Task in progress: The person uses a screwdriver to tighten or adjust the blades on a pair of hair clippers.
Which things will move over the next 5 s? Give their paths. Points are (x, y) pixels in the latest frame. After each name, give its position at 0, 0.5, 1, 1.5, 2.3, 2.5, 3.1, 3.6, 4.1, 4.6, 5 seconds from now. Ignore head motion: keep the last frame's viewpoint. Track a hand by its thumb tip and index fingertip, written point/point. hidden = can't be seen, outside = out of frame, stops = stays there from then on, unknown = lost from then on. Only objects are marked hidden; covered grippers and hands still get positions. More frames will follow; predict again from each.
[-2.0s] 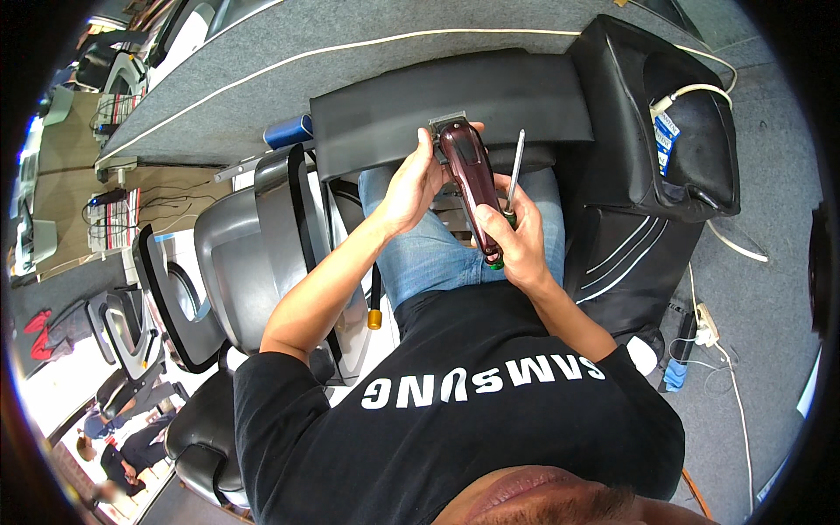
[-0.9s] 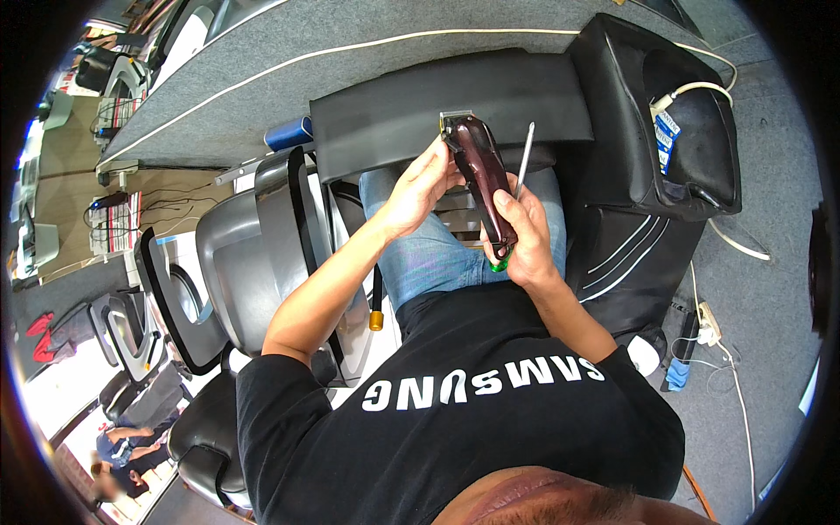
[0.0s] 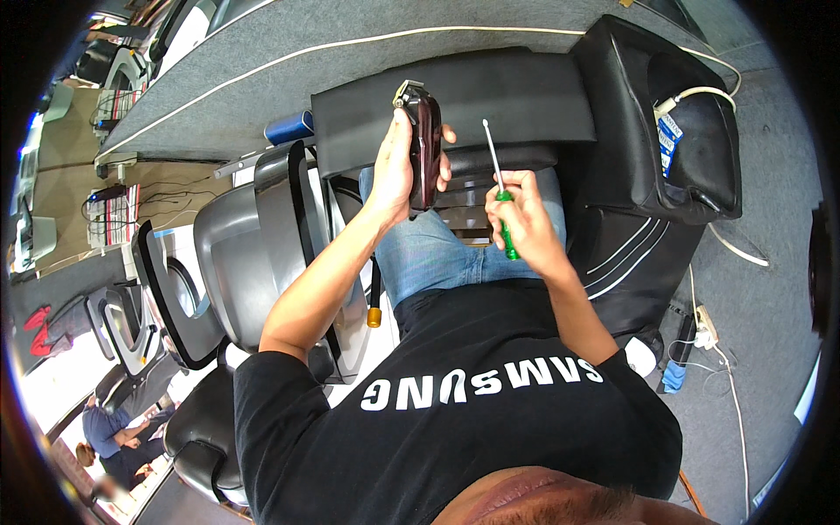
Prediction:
maroon hair clipper: (423, 144) (440, 132) (440, 132) (456, 146) (462, 152) (445, 138) (425, 154) (415, 150) (409, 142) (429, 141) (435, 130)
green-handled screwdriver: (501, 189) (504, 180) (509, 179) (505, 178) (514, 208) (516, 194) (492, 173) (480, 181) (488, 162) (519, 154) (514, 158)
left hand: (400, 115)/(440, 126) (460, 146)/(440, 120) (464, 145)/(436, 109) (466, 170)/(443, 128) (469, 176)/(450, 131) (460, 146)/(450, 124) (399, 104)/(460, 119) (379, 103)/(457, 114) (378, 109)/(432, 99) (406, 115)/(442, 129) (444, 135)/(433, 101)
right hand: (492, 201)/(496, 180) (512, 201)/(503, 163) (516, 201)/(508, 163) (528, 211)/(515, 177) (528, 210)/(505, 193) (530, 194)/(503, 173) (488, 189)/(476, 194) (476, 206)/(472, 193) (507, 213)/(507, 165) (549, 186)/(550, 160) (545, 191)/(546, 166)

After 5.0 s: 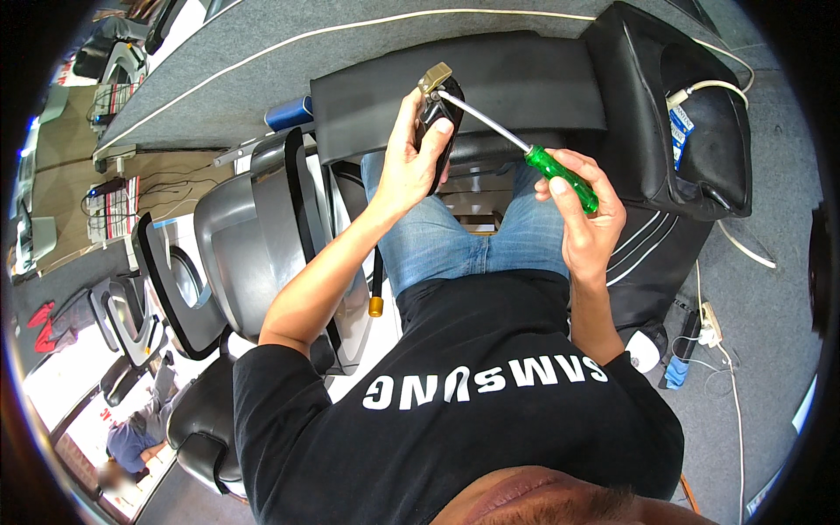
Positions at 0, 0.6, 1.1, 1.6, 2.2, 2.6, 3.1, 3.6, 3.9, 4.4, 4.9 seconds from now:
maroon hair clipper: (438, 115) (429, 110) (446, 117) (463, 133) (441, 140) (464, 163) (473, 169) (482, 162) (491, 157) (492, 154) (488, 162)
green-handled screwdriver: (522, 147) (528, 153) (523, 167) (523, 189) (506, 156) (516, 166) (526, 169) (526, 162) (522, 158) (523, 146) (520, 150)
left hand: (448, 121)/(436, 85) (451, 120)/(419, 79) (461, 138)/(436, 90) (471, 154)/(453, 104) (413, 99)/(466, 104) (427, 120)/(499, 127) (437, 125)/(500, 132) (455, 130)/(499, 134) (465, 144)/(502, 144) (468, 148)/(488, 134) (453, 135)/(490, 133)
right hand: (554, 182)/(556, 156) (555, 183)/(561, 164) (537, 188)/(536, 163) (538, 204)/(519, 183) (467, 178)/(488, 176) (452, 204)/(492, 187) (466, 211)/(504, 193) (474, 190)/(509, 175) (465, 188)/(518, 163) (467, 182)/(520, 144) (474, 177)/(515, 137)

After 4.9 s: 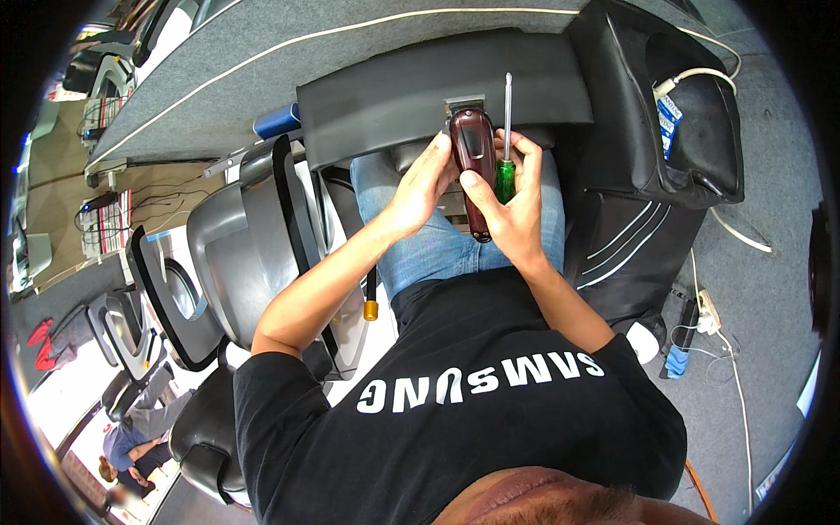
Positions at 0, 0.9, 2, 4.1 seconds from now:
maroon hair clipper: (475, 160) (490, 173) (471, 171) (490, 183)
left hand: (439, 135)/(477, 131) (460, 152)/(483, 142) (442, 134)/(445, 164) (448, 139)/(451, 174)
right hand: (462, 176)/(501, 134) (483, 176)/(494, 122) (457, 195)/(491, 122) (488, 160)/(492, 126)

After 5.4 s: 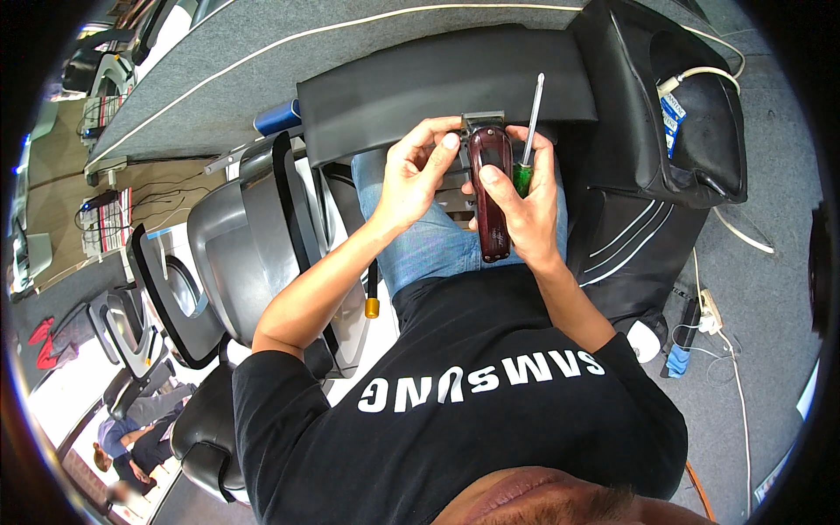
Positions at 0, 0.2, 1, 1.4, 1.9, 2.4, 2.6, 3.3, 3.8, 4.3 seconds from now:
maroon hair clipper: (490, 184) (490, 184) (489, 183) (489, 183) (489, 183) (489, 183) (489, 183) (483, 164) (498, 165) (463, 143)
green-handled screwdriver: (528, 148) (528, 148) (527, 148) (527, 148) (527, 148) (527, 147) (526, 147) (518, 138) (529, 122) (490, 131)
left hand: (455, 139)/(463, 125) (455, 139)/(462, 124) (455, 141)/(464, 124) (455, 141)/(464, 124) (456, 142)/(463, 124) (455, 140)/(462, 122) (454, 141)/(461, 123) (457, 139)/(474, 134) (484, 165)/(491, 148) (444, 136)/(461, 123)

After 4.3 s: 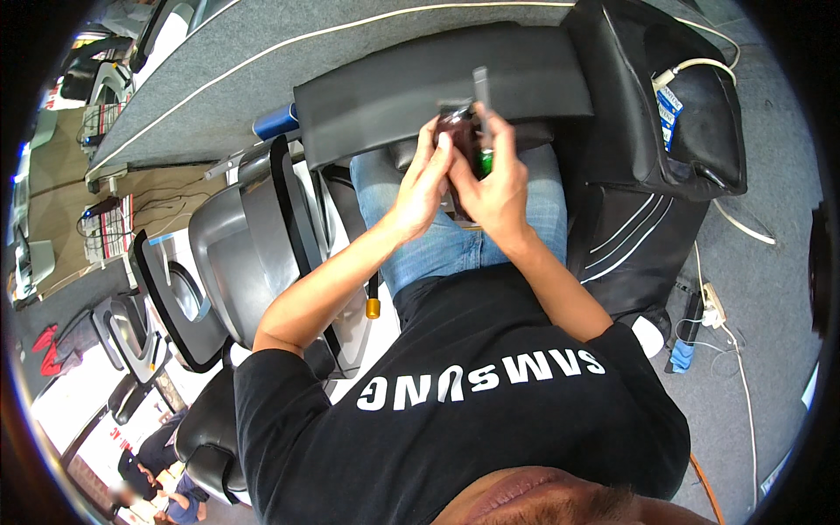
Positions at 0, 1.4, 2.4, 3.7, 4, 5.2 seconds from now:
maroon hair clipper: (458, 142) (436, 139) (434, 98) stops
green-handled screwdriver: (484, 129) (512, 190) (482, 139) (480, 140) stops
left hand: (439, 136)/(456, 122) (470, 157)/(445, 115) (456, 116)/(441, 85) (453, 115)/(439, 82) (454, 118)/(439, 86) (448, 119)/(437, 90)
right hand: (449, 150)/(485, 106) (523, 194)/(500, 174) (491, 152)/(500, 127) (489, 156)/(501, 122) (488, 157)/(501, 124) (484, 159)/(495, 128)

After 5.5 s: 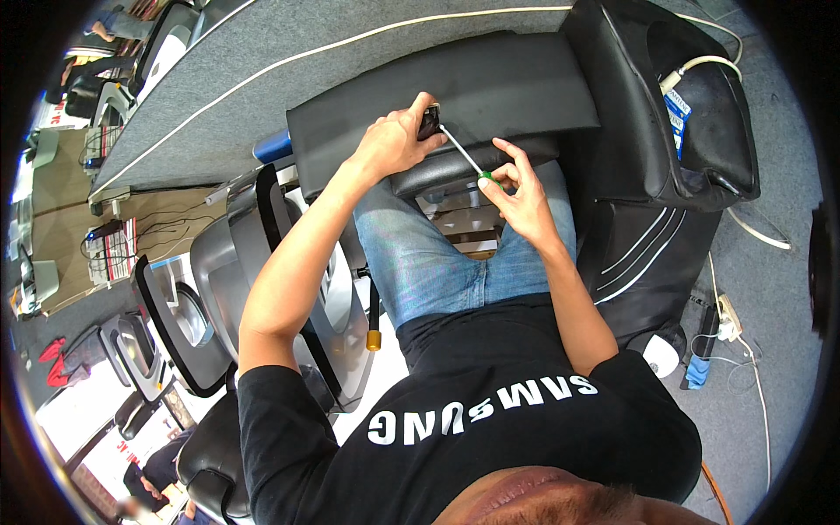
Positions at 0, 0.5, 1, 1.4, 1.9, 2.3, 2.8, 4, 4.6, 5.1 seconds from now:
maroon hair clipper: (428, 122) (427, 118) (438, 124) (438, 125) (443, 125) (443, 123) (446, 127) (445, 127) (443, 118) (401, 112)
green-handled screwdriver: (475, 165) (475, 157) (475, 114) (480, 115) (468, 121) (477, 122) (480, 119) (521, 77) (539, 79) (481, 190)
left hand: (443, 139)/(429, 108) (441, 135)/(423, 105) (448, 138)/(438, 110) (451, 138)/(440, 110) (451, 138)/(447, 107) (453, 137)/(447, 106) (455, 141)/(449, 109) (455, 142)/(448, 110) (461, 132)/(440, 100) (393, 56)/(398, 68)
right hand: (482, 183)/(494, 144) (484, 179)/(485, 157) (453, 128)/(456, 128) (452, 128)/(456, 128) (455, 132)/(464, 127) (456, 128)/(462, 124) (459, 135)/(462, 134) (525, 89)/(529, 81) (529, 96)/(551, 78) (490, 207)/(478, 175)

